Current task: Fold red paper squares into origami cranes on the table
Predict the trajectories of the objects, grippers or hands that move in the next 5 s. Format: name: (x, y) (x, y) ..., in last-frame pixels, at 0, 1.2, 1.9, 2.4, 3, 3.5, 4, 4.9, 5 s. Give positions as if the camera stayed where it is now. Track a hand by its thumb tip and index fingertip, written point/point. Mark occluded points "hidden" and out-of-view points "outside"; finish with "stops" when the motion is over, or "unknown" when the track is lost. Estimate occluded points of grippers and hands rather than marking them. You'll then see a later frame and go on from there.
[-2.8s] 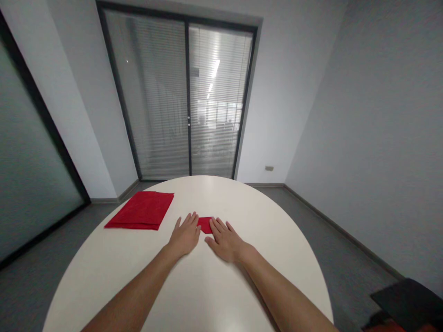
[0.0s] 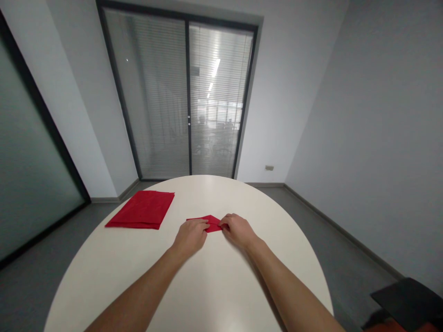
left hand: (203, 231)/(212, 228) (212, 240)/(214, 223) (213, 240)/(217, 227) (212, 241)/(219, 227) (211, 240)/(219, 229) (210, 240)/(218, 230) (214, 240)/(218, 234) (207, 231)/(216, 229) (205, 231)/(215, 228)
right hand: (225, 227)/(218, 227) (219, 233)/(212, 226) (222, 228)/(216, 224) (219, 229)/(216, 216) (217, 236)/(213, 227) (217, 251)/(213, 223) (224, 229)/(215, 226) (224, 234)/(216, 229) (225, 233)/(217, 229)

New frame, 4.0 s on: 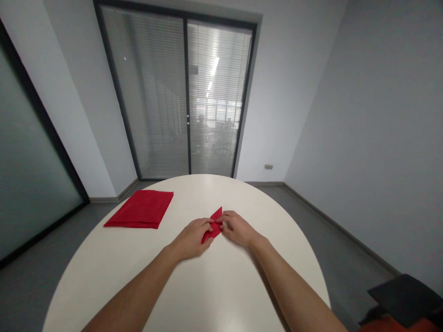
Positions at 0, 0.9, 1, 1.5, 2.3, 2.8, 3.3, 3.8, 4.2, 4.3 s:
left hand: (212, 239)/(216, 232) (205, 230)/(215, 227) (204, 229)/(214, 227) (207, 232)/(213, 228) (206, 231)/(211, 228) (206, 224)/(210, 225) (204, 219)/(206, 222) (204, 222)/(208, 218) (203, 223)/(205, 218) (202, 223)/(204, 218)
right hand: (222, 227)/(214, 224) (223, 232)/(215, 227) (224, 231)/(215, 227) (220, 231)/(218, 233) (220, 228)/(216, 228) (220, 224)/(215, 224) (219, 226)/(215, 219) (221, 223)/(218, 215) (223, 224)/(218, 219) (218, 227)/(214, 223)

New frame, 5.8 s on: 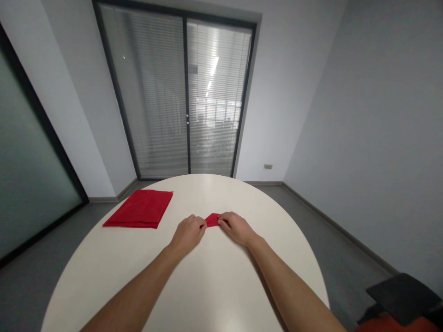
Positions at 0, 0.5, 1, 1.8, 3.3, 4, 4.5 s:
left hand: (204, 225)/(207, 228) (203, 227)/(209, 228) (207, 226)/(213, 227) (205, 226)/(211, 225) (206, 223)/(206, 225) (202, 223)/(206, 222) (203, 227)/(208, 218)
right hand: (220, 221)/(218, 225) (221, 221)/(217, 222) (216, 228)/(215, 227) (217, 239)/(211, 232) (222, 223)/(216, 223) (215, 226)/(209, 222) (203, 240)/(208, 217)

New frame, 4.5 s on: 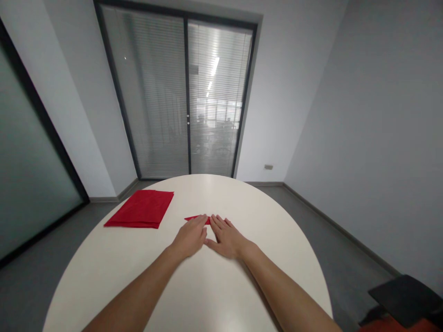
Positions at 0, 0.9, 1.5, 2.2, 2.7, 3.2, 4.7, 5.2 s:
left hand: (205, 228)/(209, 218) (211, 230)/(211, 218) (202, 227)/(203, 217) (205, 228)/(211, 224) (207, 227)/(213, 223) (206, 226)/(210, 227) (203, 222)/(206, 224) (200, 220)/(205, 221)
right hand: (204, 240)/(209, 218) (215, 232)/(221, 218) (211, 232)/(211, 219) (216, 227)/(210, 224) (218, 226)/(214, 228) (219, 225)/(215, 226) (222, 225)/(216, 225) (221, 229)/(215, 222)

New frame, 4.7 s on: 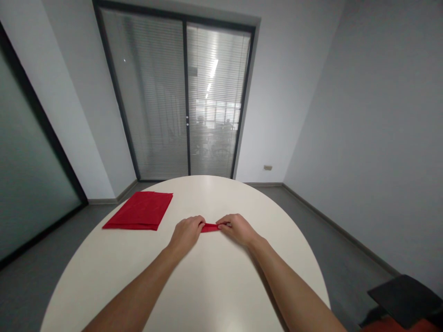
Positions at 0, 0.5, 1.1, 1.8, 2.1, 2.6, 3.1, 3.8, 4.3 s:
left hand: (202, 223)/(205, 225) (199, 221)/(204, 223) (206, 225)/(207, 219) (208, 228)/(211, 229) (207, 230)/(210, 232) (211, 235)/(215, 226) (207, 236)/(211, 221) (204, 229)/(208, 213) (208, 233)/(210, 221)
right hand: (221, 226)/(215, 226) (220, 230)/(214, 223) (220, 224)/(218, 223) (221, 231)/(219, 230) (222, 232)/(218, 232) (226, 228)/(218, 228) (210, 236)/(210, 220) (210, 236)/(210, 219) (221, 233)/(225, 220)

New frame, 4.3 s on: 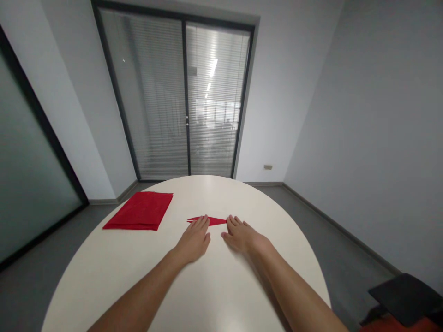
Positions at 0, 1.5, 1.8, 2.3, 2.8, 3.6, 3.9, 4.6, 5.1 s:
folded red origami paper: (211, 221) (214, 232) (214, 231) (214, 231) (214, 231) (212, 223) (213, 218) (216, 229) (217, 229)
left hand: (209, 234)/(211, 221) (209, 230)/(211, 232) (209, 229)/(210, 229) (209, 228)/(212, 226) (207, 230)/(212, 229) (205, 223)/(210, 220) (207, 218)/(210, 215) (208, 219)/(212, 217) (210, 219)/(213, 217)
right hand: (222, 234)/(225, 220) (220, 226)/(217, 229) (219, 224)/(217, 229) (219, 226)/(215, 227) (219, 227)/(216, 228) (218, 224)/(213, 220) (216, 217)/(213, 215) (219, 213)/(214, 217) (216, 220)/(213, 211)

